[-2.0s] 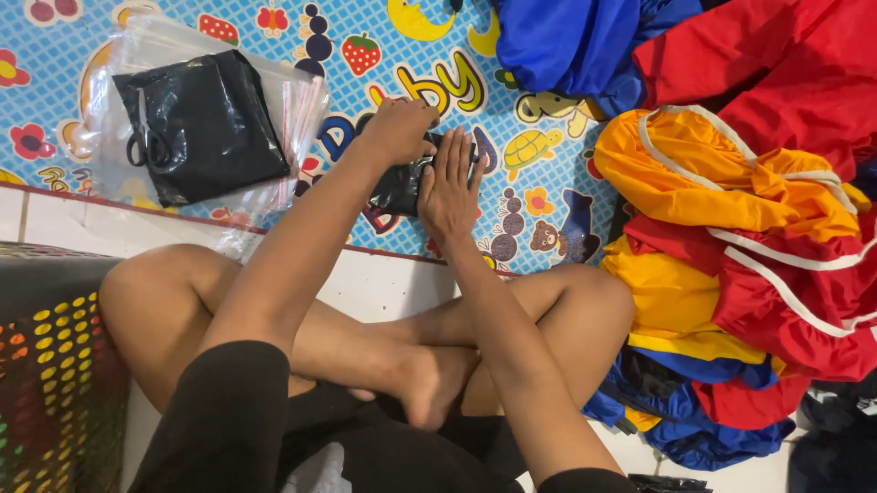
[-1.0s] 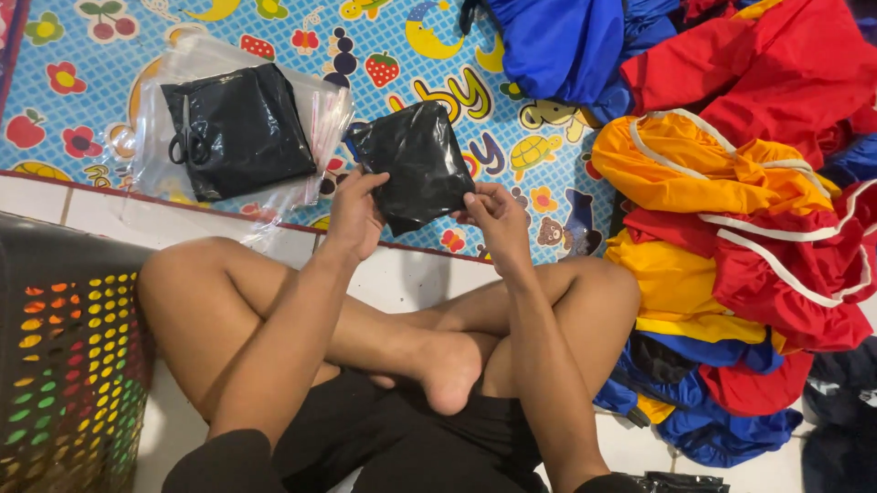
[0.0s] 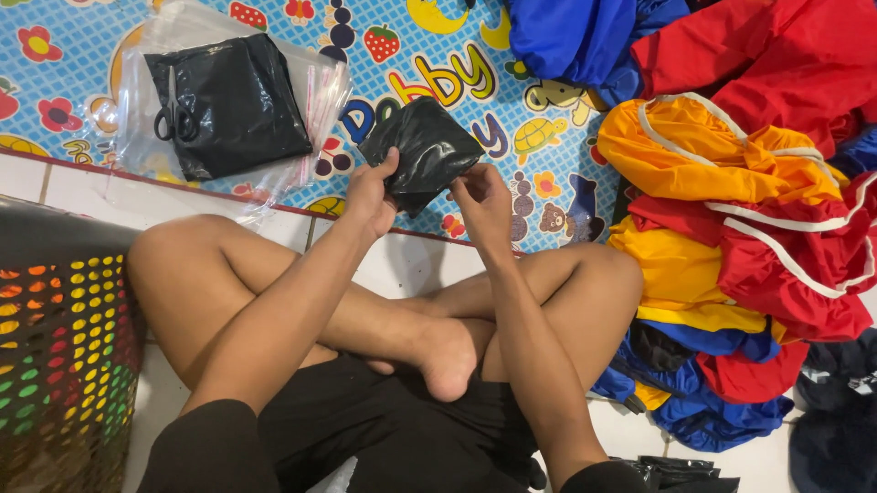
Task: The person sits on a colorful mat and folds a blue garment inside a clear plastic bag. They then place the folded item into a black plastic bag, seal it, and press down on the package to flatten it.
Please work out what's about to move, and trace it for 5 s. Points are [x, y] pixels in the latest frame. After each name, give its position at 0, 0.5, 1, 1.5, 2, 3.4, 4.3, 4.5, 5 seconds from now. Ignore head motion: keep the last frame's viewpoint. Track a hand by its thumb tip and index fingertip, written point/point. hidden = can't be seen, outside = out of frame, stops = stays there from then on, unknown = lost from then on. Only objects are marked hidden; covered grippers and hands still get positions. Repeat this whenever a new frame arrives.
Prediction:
small black plastic package: [421, 152] [421, 144] [420, 134] [408, 131] [454, 183] [437, 184] [421, 129] [421, 129] [428, 141]
left hand: [395, 143]/[368, 159] [395, 147]/[394, 149] [394, 139]/[395, 138] [374, 132]/[378, 130] [432, 167]/[436, 176] [417, 165]/[421, 172] [396, 133]/[403, 122] [392, 132]/[398, 122] [406, 140]/[410, 132]
right hand: [450, 179]/[458, 170] [483, 168]/[484, 162] [498, 172]/[488, 162] [415, 205]/[415, 203] [517, 157]/[506, 148] [466, 177]/[475, 126] [495, 144]/[475, 143] [498, 146]/[491, 141] [489, 152]/[499, 142]

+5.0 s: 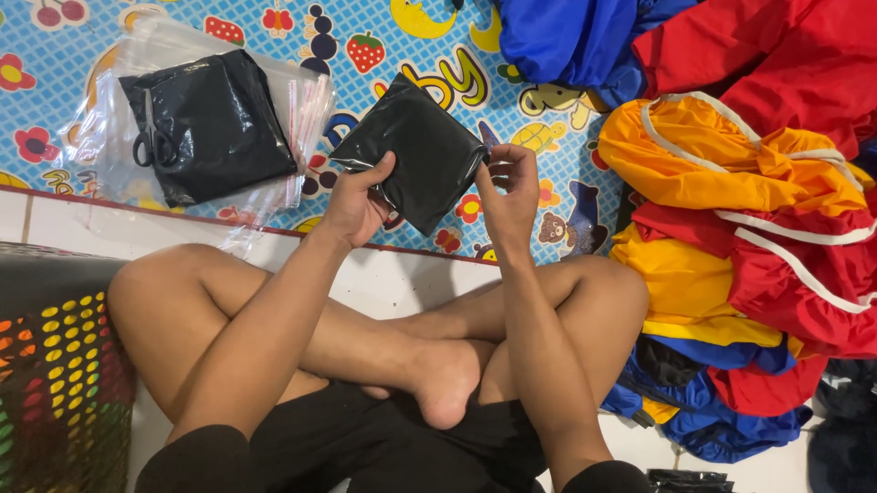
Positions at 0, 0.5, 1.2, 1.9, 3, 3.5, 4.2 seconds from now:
small black plastic package: [412, 152] [411, 155] [409, 140] [418, 147] [403, 142] [404, 151] [439, 222]
left hand: [389, 152]/[394, 142] [379, 151]/[391, 146] [377, 142]/[389, 135] [372, 144]/[393, 135] [358, 133]/[380, 137] [361, 136]/[381, 131] [410, 195]/[426, 197]
right hand: [478, 162]/[488, 151] [489, 161]/[491, 154] [508, 151]/[490, 165] [503, 153]/[489, 161] [511, 154]/[482, 157] [481, 174]/[473, 173] [499, 163]/[484, 164]

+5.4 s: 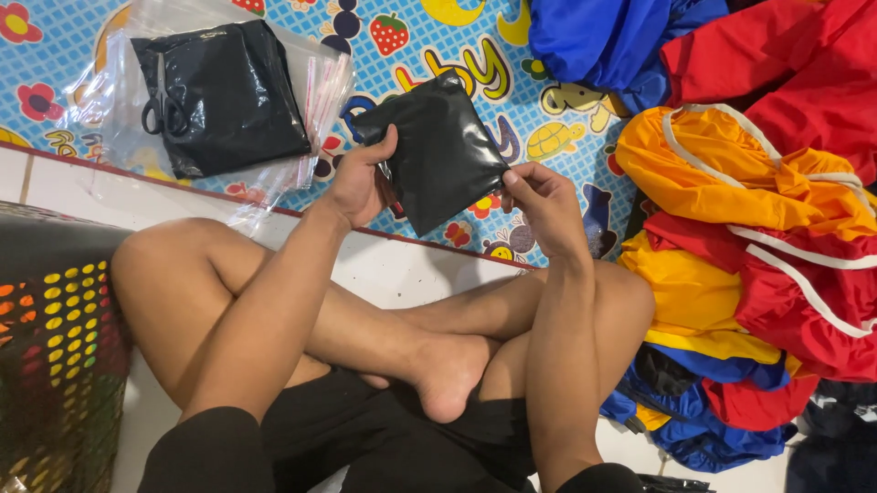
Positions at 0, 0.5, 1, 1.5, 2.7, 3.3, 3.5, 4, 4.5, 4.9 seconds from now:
small black plastic package: [434, 151] [438, 161] [445, 181] [434, 153] [433, 238] [447, 181] [452, 191] [440, 192] [434, 192] [432, 189]
left hand: [391, 126]/[416, 133] [403, 131]/[415, 139] [419, 146]/[431, 160] [393, 120]/[422, 134] [443, 225]/[459, 209] [413, 132]/[406, 131] [428, 141]/[397, 132] [395, 142]/[397, 157] [403, 145]/[396, 146] [393, 139]/[392, 140]
right hand: [506, 176]/[504, 180] [507, 193]/[504, 209] [509, 148]/[489, 181] [515, 155]/[487, 161] [486, 222]/[471, 201] [477, 176]/[491, 153] [513, 165]/[496, 164] [500, 164]/[486, 170] [485, 166]/[485, 178] [482, 164]/[483, 178]

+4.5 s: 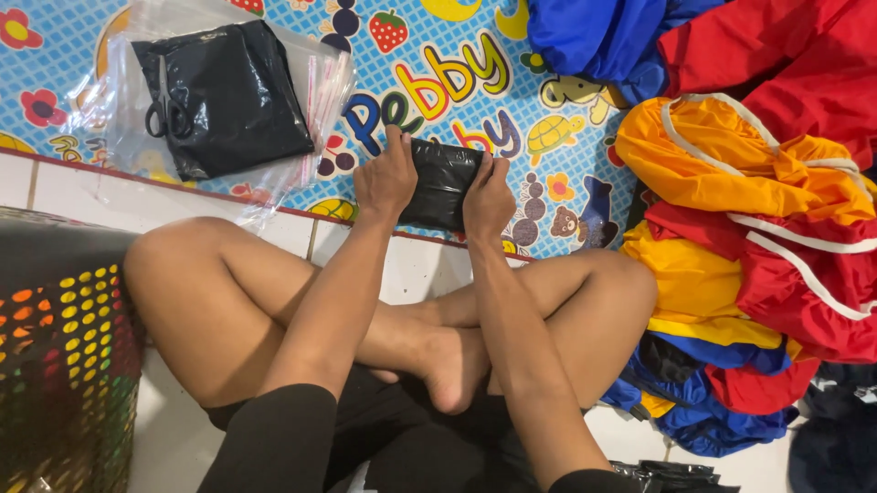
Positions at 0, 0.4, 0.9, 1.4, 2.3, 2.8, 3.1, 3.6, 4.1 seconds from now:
left hand: [406, 139]/[398, 140] [396, 133]/[394, 134] [451, 174]/[451, 136] stops

